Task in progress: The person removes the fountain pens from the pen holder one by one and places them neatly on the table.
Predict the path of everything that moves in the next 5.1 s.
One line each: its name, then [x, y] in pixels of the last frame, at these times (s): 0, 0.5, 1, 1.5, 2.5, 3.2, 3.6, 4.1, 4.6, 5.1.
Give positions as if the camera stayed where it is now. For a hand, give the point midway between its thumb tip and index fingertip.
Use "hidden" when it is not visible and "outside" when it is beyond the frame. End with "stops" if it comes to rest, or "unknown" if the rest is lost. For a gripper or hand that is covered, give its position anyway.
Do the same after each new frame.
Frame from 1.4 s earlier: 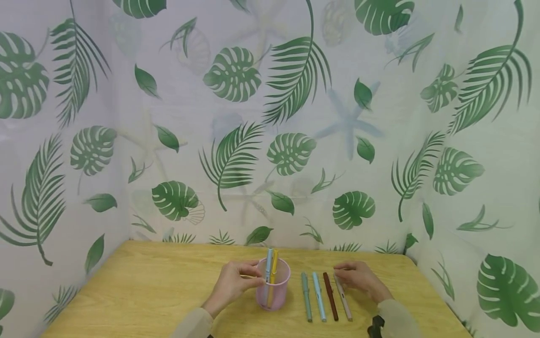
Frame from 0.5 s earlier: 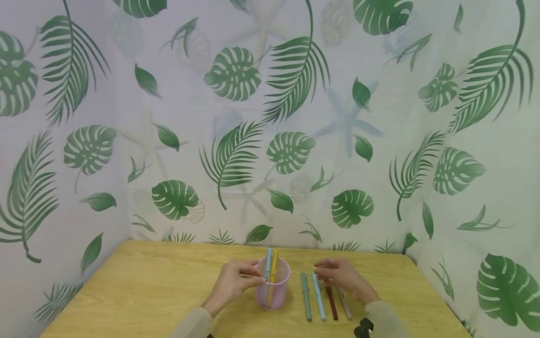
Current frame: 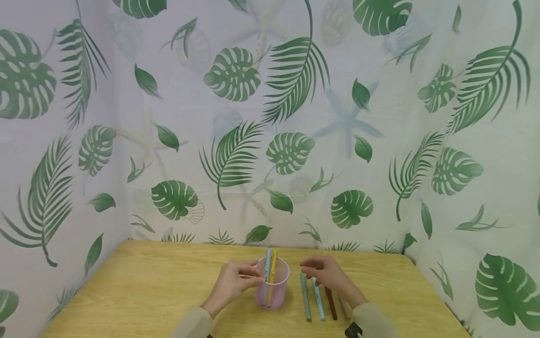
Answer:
yellow fountain pen: [273, 276] [273, 276] [273, 276] [273, 276] [272, 277] [273, 277] [273, 278] [273, 269] [278, 264] [283, 258]
right hand: [307, 258] [295, 251] [285, 246] [284, 246] [281, 247] [282, 247] [283, 250] [289, 239] [291, 235] [296, 230]

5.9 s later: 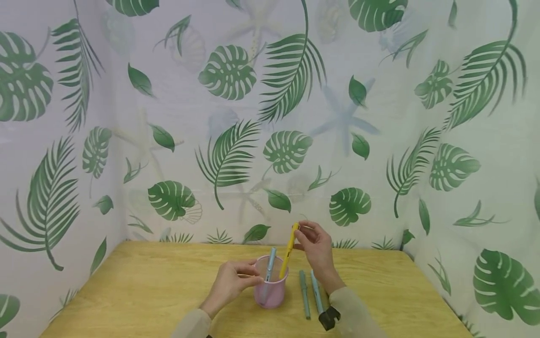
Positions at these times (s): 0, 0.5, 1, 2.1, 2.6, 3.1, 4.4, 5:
yellow fountain pen: [289, 251] [300, 247] [309, 255] [324, 267] [330, 269] [337, 274] [350, 284] [352, 288]
right hand: [303, 222] [311, 220] [316, 225] [328, 233] [333, 236] [338, 240] [348, 252] [350, 256]

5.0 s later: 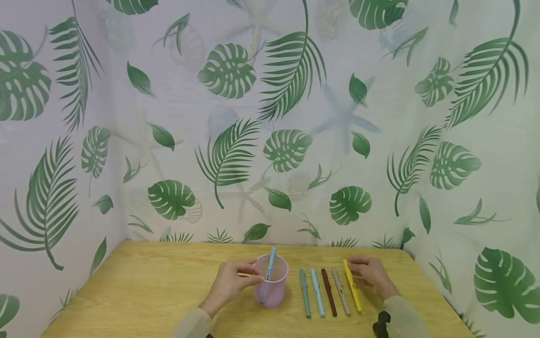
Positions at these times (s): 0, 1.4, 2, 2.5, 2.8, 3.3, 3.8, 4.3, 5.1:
right hand: [350, 255] [350, 260] [350, 259] [352, 259] [353, 257] [340, 252] [328, 251] [315, 252] [296, 252]

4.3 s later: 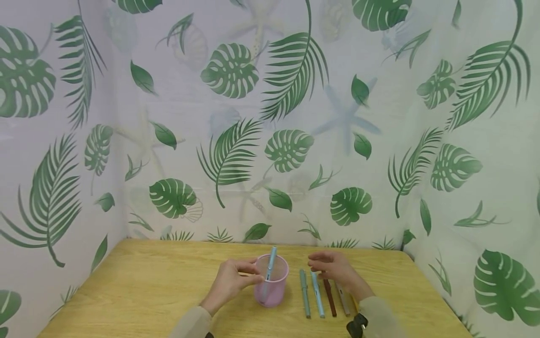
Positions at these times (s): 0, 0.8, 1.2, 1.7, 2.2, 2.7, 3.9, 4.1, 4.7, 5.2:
right hand: [314, 252] [296, 251] [290, 246] [285, 242] [280, 242] [280, 243] [286, 245] stops

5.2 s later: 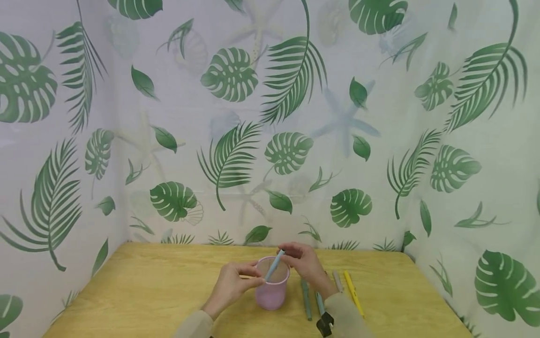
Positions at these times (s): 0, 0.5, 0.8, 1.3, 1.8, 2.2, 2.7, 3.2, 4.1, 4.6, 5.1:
light blue fountain pen: [271, 272] [280, 260] [283, 258] [284, 257] [290, 252] [295, 250] [303, 252] [315, 263] [337, 275] [348, 278] [353, 280]
right hand: [286, 244] [297, 231] [299, 230] [299, 230] [304, 226] [311, 224] [315, 224] [320, 230] [337, 240] [347, 244] [350, 246]

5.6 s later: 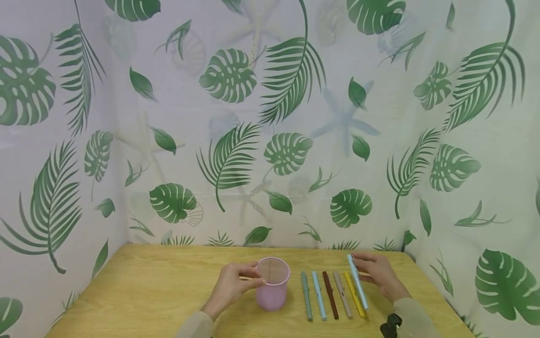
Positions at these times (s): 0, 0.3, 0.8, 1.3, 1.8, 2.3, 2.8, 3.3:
light blue fountain pen: [359, 283] [361, 285] [365, 288] [367, 292] stops
right hand: [353, 249] [356, 252] [361, 255] [361, 262] [360, 263] [360, 264] [361, 264] [365, 264]

